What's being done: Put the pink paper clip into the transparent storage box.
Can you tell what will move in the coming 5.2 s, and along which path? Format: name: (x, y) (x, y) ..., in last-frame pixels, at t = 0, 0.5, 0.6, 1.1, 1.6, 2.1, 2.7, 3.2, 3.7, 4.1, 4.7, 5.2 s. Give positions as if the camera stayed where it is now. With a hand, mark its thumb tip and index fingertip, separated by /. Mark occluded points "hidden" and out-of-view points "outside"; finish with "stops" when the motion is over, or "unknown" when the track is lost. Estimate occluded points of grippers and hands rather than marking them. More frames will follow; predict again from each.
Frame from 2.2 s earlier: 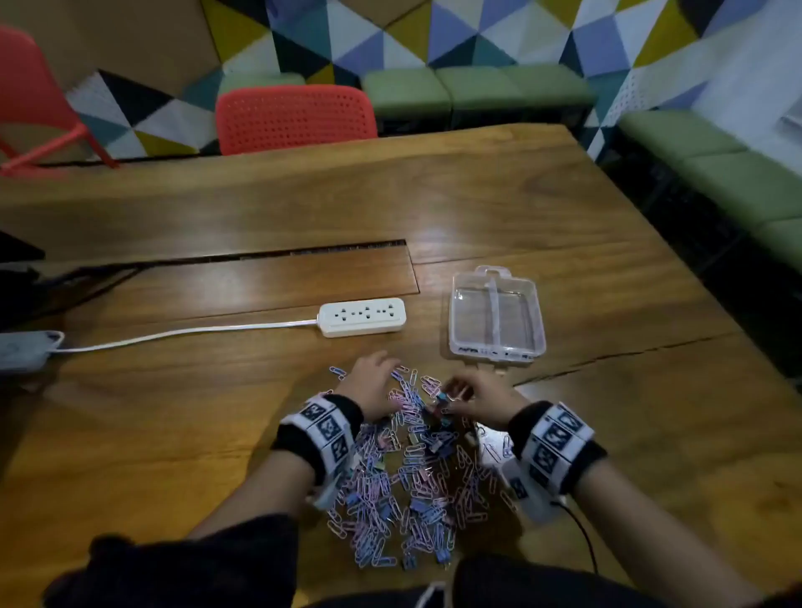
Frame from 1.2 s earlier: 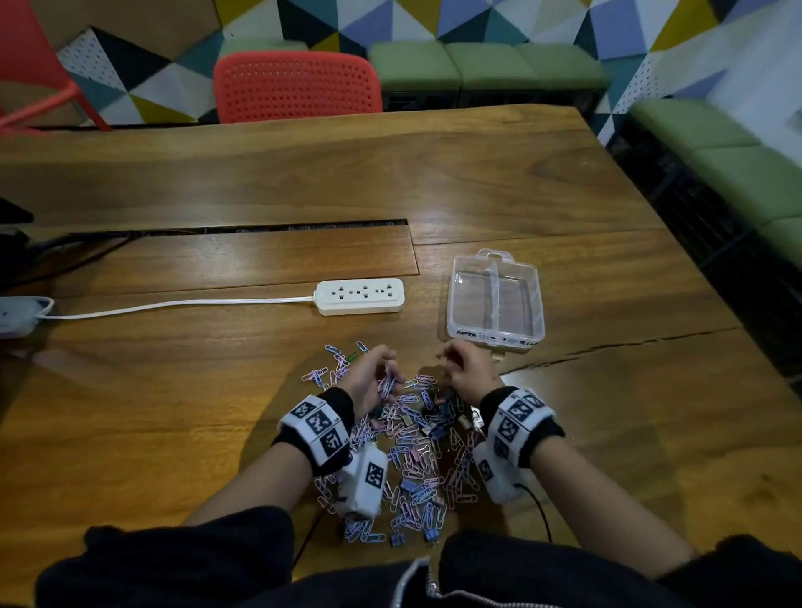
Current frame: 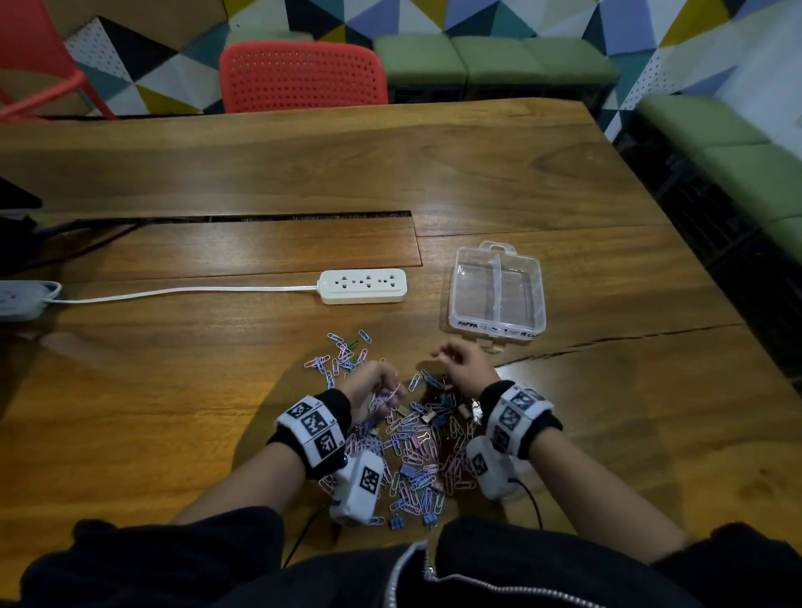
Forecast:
bunch of pink and blue paper clips: (380, 401) (384, 405) (385, 405) (390, 409) (393, 430) hidden hidden hidden hidden (463, 305) (474, 298) (474, 298)
left hand: (389, 390)/(393, 380) (416, 441)/(410, 408) (416, 427)/(404, 409) (400, 397)/(401, 407) (399, 418)/(417, 418) (449, 460)/(431, 453) (452, 444)/(436, 450) (465, 461)/(456, 449) (445, 380)/(437, 391) (478, 289)/(481, 295) (429, 316)/(431, 316) (400, 381)/(405, 377)
right hand: (440, 357)/(430, 356) (447, 420)/(462, 426) (435, 443)/(453, 428) (432, 421)/(442, 423) (453, 399)/(451, 405) (477, 423)/(475, 438) (484, 419)/(484, 431) (472, 469)/(476, 413) (467, 434)/(473, 440) (494, 300)/(499, 309) (506, 333)/(500, 332) (474, 450)/(471, 420)

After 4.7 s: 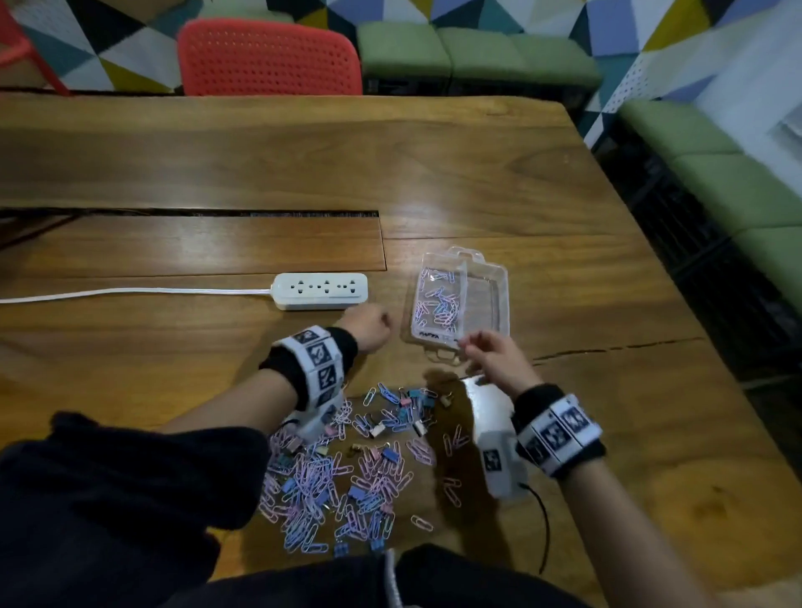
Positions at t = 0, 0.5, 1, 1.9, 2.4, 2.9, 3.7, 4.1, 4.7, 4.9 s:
bunch of pink and blue paper clips: hidden hidden hidden hidden (327, 414) (340, 421) (362, 433) (367, 441) (375, 454) hidden
left hand: (386, 327)/(391, 326) (354, 395)/(360, 390) (338, 393)/(346, 384) (355, 415)/(343, 416) (339, 386)/(334, 395) (372, 432)/(366, 411) (388, 411)/(382, 426) (409, 479)/(396, 448) (394, 444)/(393, 444) (414, 463)/(398, 463)
right hand: (465, 347)/(459, 346) (427, 471)/(427, 438) (417, 456)/(417, 460) (391, 473)/(401, 448) (394, 469)/(398, 459) (438, 454)/(428, 453) (431, 437)/(436, 438) (454, 448)/(461, 453) (433, 482)/(441, 479) (436, 477)/(442, 482)

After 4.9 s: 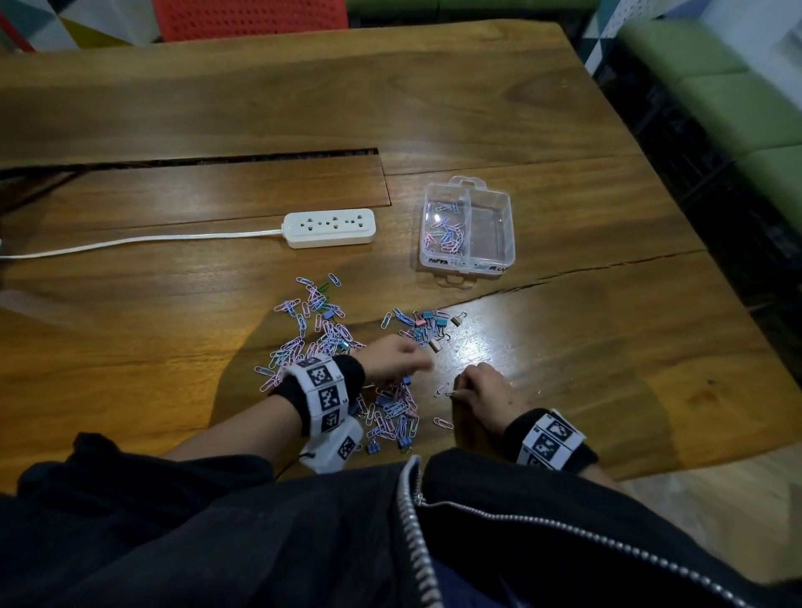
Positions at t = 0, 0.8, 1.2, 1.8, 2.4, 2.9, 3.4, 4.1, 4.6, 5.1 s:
bunch of pink and blue paper clips: hidden hidden hidden hidden (373, 398) hidden hidden (355, 387) hidden hidden
small bunch of pink paper clips: hidden (443, 389) (445, 384) (449, 378) hidden hidden hidden (410, 395) hidden hidden
left hand: (434, 369)/(420, 368) (404, 360)/(395, 362) (410, 355)/(402, 378) (414, 387)/(402, 391) (398, 374)/(392, 384) (410, 425)/(394, 406) (400, 402)/(393, 397) (368, 376)/(363, 373) (393, 439)/(378, 424) (385, 414)/(378, 420)
right hand: (454, 385)/(460, 387) (456, 394)/(447, 398) (437, 419)/(444, 419) (447, 364)/(455, 375) (445, 383)/(444, 386) (405, 421)/(419, 410) (416, 441)/(422, 416) (410, 395)/(417, 387) (413, 359)/(415, 375) (389, 396)/(381, 384)

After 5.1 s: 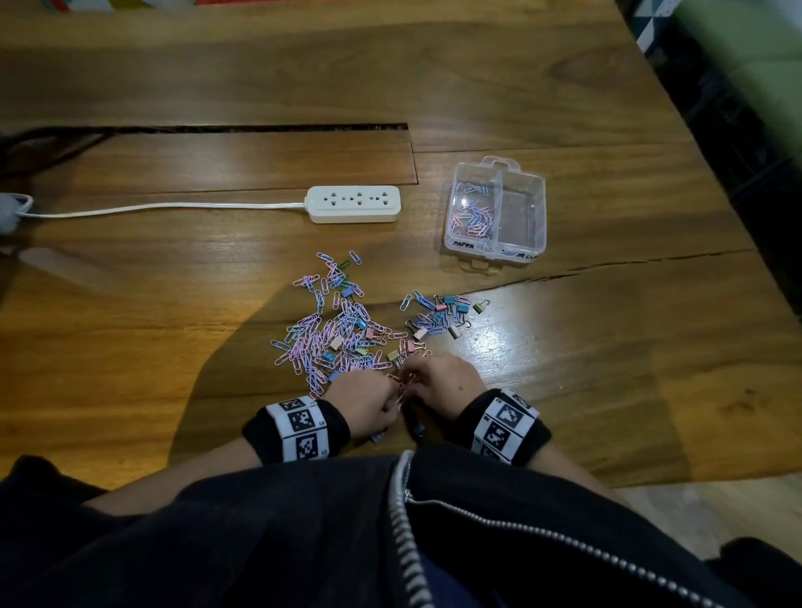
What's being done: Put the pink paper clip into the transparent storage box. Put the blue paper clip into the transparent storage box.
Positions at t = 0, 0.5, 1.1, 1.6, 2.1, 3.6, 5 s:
bunch of pink and blue paper clips: hidden hidden (369, 360) (375, 354) (382, 347) (472, 211) (472, 211)
left hand: (398, 397)/(391, 402) (408, 383)/(394, 385) (392, 330)/(395, 349) (407, 368)/(405, 363) (400, 324)/(399, 329) (430, 312)/(430, 303) (442, 330)/(439, 324)
right hand: (403, 379)/(395, 367) (413, 364)/(417, 371) (418, 355)/(416, 362) (423, 371)/(420, 360) (425, 349)/(434, 350) (484, 317)/(472, 313) (462, 322)/(463, 315)

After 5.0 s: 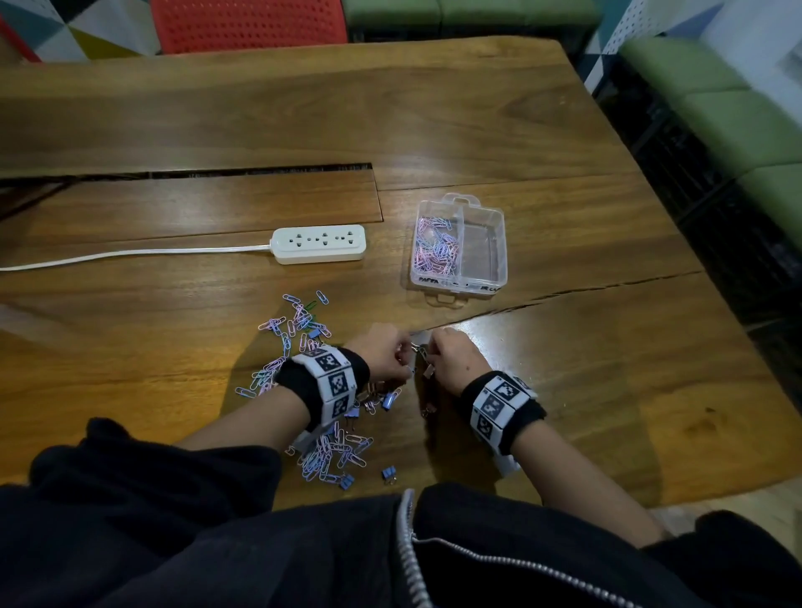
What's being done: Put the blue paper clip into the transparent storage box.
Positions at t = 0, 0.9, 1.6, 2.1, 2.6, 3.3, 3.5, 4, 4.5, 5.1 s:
bunch of pink and blue paper clips: hidden (375, 337) hidden hidden hidden hidden hidden hidden (343, 381) hidden
left hand: (410, 367)/(406, 362) (388, 324)/(390, 323) (407, 359)/(395, 368) (368, 351)/(362, 344) (389, 400)/(367, 373) (380, 365)/(370, 367) (381, 406)/(363, 368) (382, 386)/(368, 391) (361, 366)/(356, 367) (358, 419)/(349, 409)
right hand: (430, 357)/(431, 350) (417, 371)/(429, 355) (428, 353)/(429, 357) (391, 354)/(400, 367) (392, 418)/(395, 401) (400, 403)/(403, 391) (402, 396)/(407, 397) (389, 368)/(403, 374) (388, 398)/(395, 384) (395, 388)/(397, 386)

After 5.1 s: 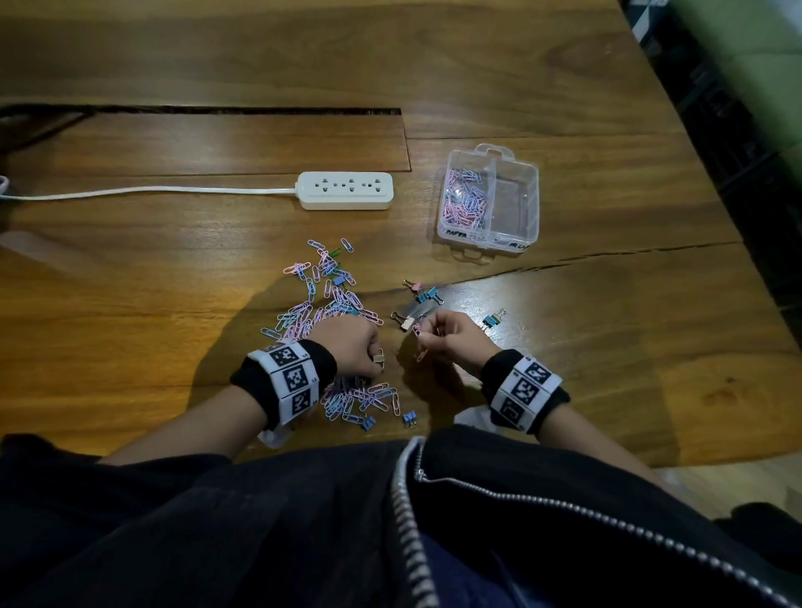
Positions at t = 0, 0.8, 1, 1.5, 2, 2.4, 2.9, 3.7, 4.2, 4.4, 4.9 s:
bunch of pink and blue paper clips: hidden hidden hidden (380, 343) (378, 347) (375, 351) (372, 355) (362, 348) (356, 344) (353, 342) hidden
pink paper clip: (417, 331) hidden hidden hidden (427, 338) hidden hidden (443, 332) (420, 335) (411, 336) (389, 339)
left hand: (381, 365)/(373, 355) (399, 348)/(392, 328) (397, 334)/(392, 327) (398, 339)/(389, 341) (393, 403)/(384, 378) (399, 381)/(386, 372) (384, 338)/(377, 343) (388, 396)/(396, 370) (400, 367)/(392, 363) (368, 318)/(364, 328) (383, 374)/(375, 360)
right hand: (419, 337)/(423, 334) (421, 362)/(417, 345) (428, 364)/(423, 342) (424, 361)/(421, 353) (435, 349)/(421, 341) (390, 394)/(413, 388) (414, 373)/(406, 359) (443, 321)/(434, 322) (410, 354)/(418, 351) (410, 348)/(411, 354) (389, 342)/(400, 348)

